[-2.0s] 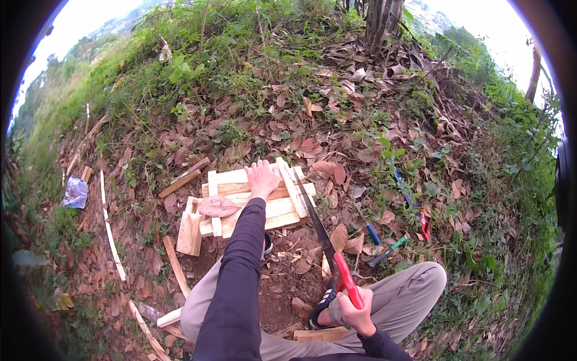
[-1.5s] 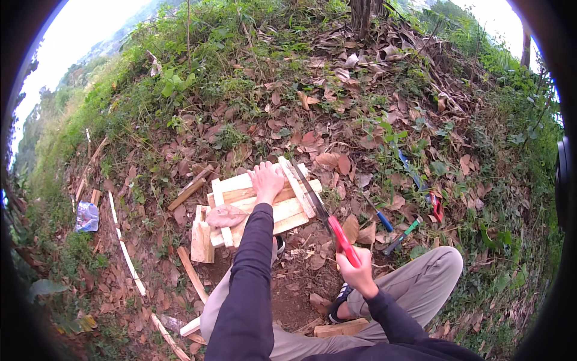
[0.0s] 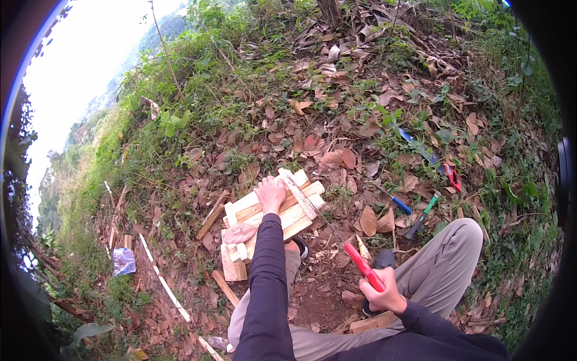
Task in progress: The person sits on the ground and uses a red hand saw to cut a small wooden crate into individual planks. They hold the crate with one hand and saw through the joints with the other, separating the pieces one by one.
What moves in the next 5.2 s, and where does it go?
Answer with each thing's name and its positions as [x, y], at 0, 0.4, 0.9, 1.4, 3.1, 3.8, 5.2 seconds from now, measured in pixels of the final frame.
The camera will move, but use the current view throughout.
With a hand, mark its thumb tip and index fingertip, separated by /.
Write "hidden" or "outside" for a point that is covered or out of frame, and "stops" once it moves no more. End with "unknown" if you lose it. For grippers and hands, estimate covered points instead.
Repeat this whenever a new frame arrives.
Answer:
red-handled hand saw with dark blade: [343, 240] [337, 224] [333, 217] [323, 207] [327, 208] [331, 203] [344, 234]
right hand: [361, 281]/[368, 286] [353, 261]/[361, 269] [347, 254]/[353, 261] [335, 239]/[342, 246] [342, 242]/[347, 248] [345, 239]/[352, 246] [345, 250]/[349, 253]

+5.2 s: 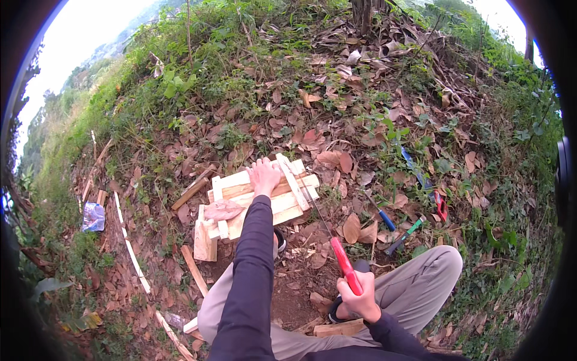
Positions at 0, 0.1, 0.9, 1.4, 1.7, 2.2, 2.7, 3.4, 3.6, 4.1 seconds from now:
red-handled hand saw with dark blade: [331, 236] [330, 234] [328, 233] [325, 218] [321, 208] [318, 202] [312, 189] [335, 240] [322, 203] [342, 238]
right hand: [330, 252]/[332, 257] [335, 267]/[340, 273] [339, 273]/[346, 281] [334, 258]/[340, 266] [328, 246]/[334, 256] [326, 240]/[332, 249] [320, 219]/[326, 228] [343, 274]/[348, 282] [334, 247]/[338, 255] [353, 278]/[358, 285]

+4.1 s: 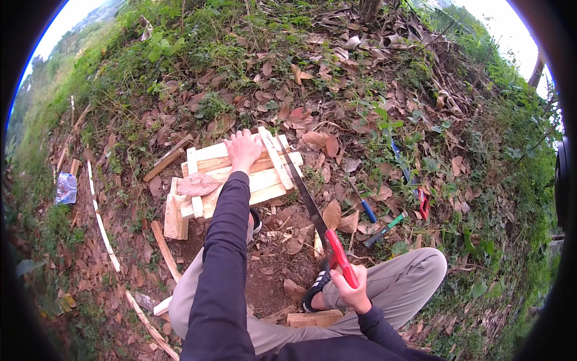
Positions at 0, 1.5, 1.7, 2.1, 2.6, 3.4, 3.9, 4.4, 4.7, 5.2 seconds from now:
red-handled hand saw with dark blade: [324, 230] [295, 177] [311, 209] [309, 214] [293, 170] [303, 189] [302, 199] [314, 225] [302, 199] [314, 224]
right hand: [332, 273]/[338, 282] [300, 219]/[304, 229] [313, 247]/[312, 247] [316, 252]/[315, 259] [299, 202]/[302, 212] [306, 227]/[311, 239] [310, 241]/[314, 250] [326, 265]/[324, 265] [311, 241]/[311, 249] [322, 264]/[320, 267]

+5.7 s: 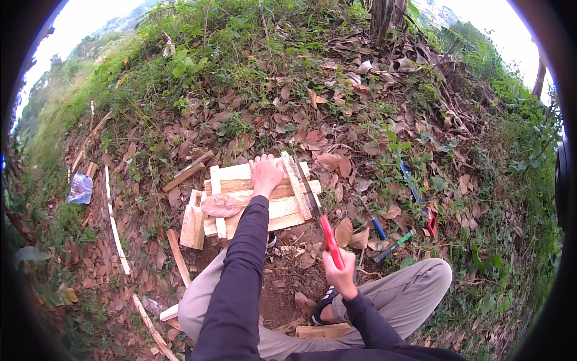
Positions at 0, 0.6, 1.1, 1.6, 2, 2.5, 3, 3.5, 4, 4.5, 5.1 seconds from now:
red-handled hand saw with dark blade: [321, 217] [316, 210] [327, 242] [317, 214] [317, 207] [310, 197] [310, 208] [310, 214] [309, 188] [310, 200] [312, 199]
small wooden crate: [259, 196] [251, 191] [254, 191] [254, 195] [253, 191] [244, 192] [239, 191] [249, 204] [255, 204] [248, 201] [254, 201]
left hand: [279, 166]/[270, 162] [267, 156]/[260, 155] [273, 159]/[266, 156] [272, 163]/[265, 159] [274, 158]/[266, 155] [262, 158]/[253, 157] [258, 159]/[251, 159] [266, 156]/[259, 163] [270, 156]/[265, 165] [263, 157]/[257, 163] [265, 158]/[262, 163]
right hand: [325, 253]/[327, 262] [323, 248]/[324, 257] [333, 279]/[330, 277] [322, 253]/[322, 258] [322, 245]/[325, 254] [314, 229]/[318, 240] [314, 241]/[320, 252] [316, 253]/[318, 260] [317, 219]/[321, 230] [317, 238]/[321, 249] [320, 242]/[325, 252]

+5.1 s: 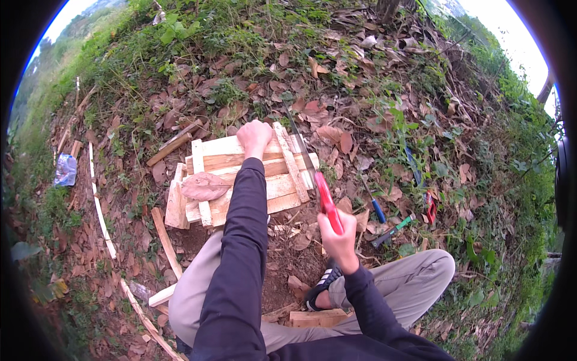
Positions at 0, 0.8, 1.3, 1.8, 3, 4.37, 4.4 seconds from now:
red-handled hand saw with dark blade: [316, 176] [320, 214] [327, 231] [321, 206] [319, 208] [326, 223] [325, 215]
right hand: [323, 226]/[328, 237] [327, 256]/[331, 266] [330, 267]/[329, 270] [323, 248]/[322, 254] [325, 253]/[325, 259] [332, 268]/[336, 278] [329, 258]/[334, 269]

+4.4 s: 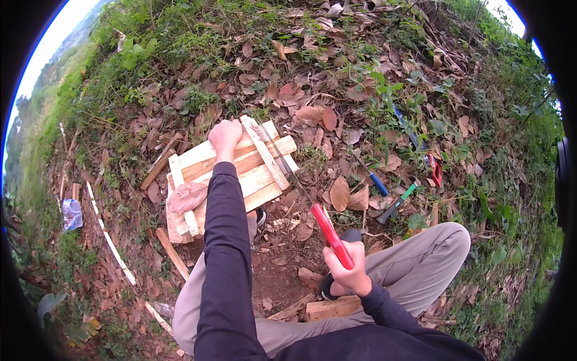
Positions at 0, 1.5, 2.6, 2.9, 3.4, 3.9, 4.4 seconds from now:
red-handled hand saw with dark blade: [313, 205] [280, 164] [288, 160] [287, 155] [305, 198] [289, 165] [298, 181]
small wooden crate: [228, 174] [216, 162] [225, 161] [225, 168] [219, 160] [220, 155] [216, 157]
left hand: [234, 122]/[228, 128] [245, 176]/[236, 149] [256, 167]/[251, 150] [257, 174]/[253, 159] [247, 167]/[243, 151] [248, 160]/[245, 146] [238, 162]/[238, 149]
right hand: [326, 251]/[333, 261] [289, 202]/[300, 214] [299, 197]/[304, 208] [302, 187]/[304, 198] [321, 239]/[324, 247] [303, 202]/[307, 213] [314, 222]/[320, 233]

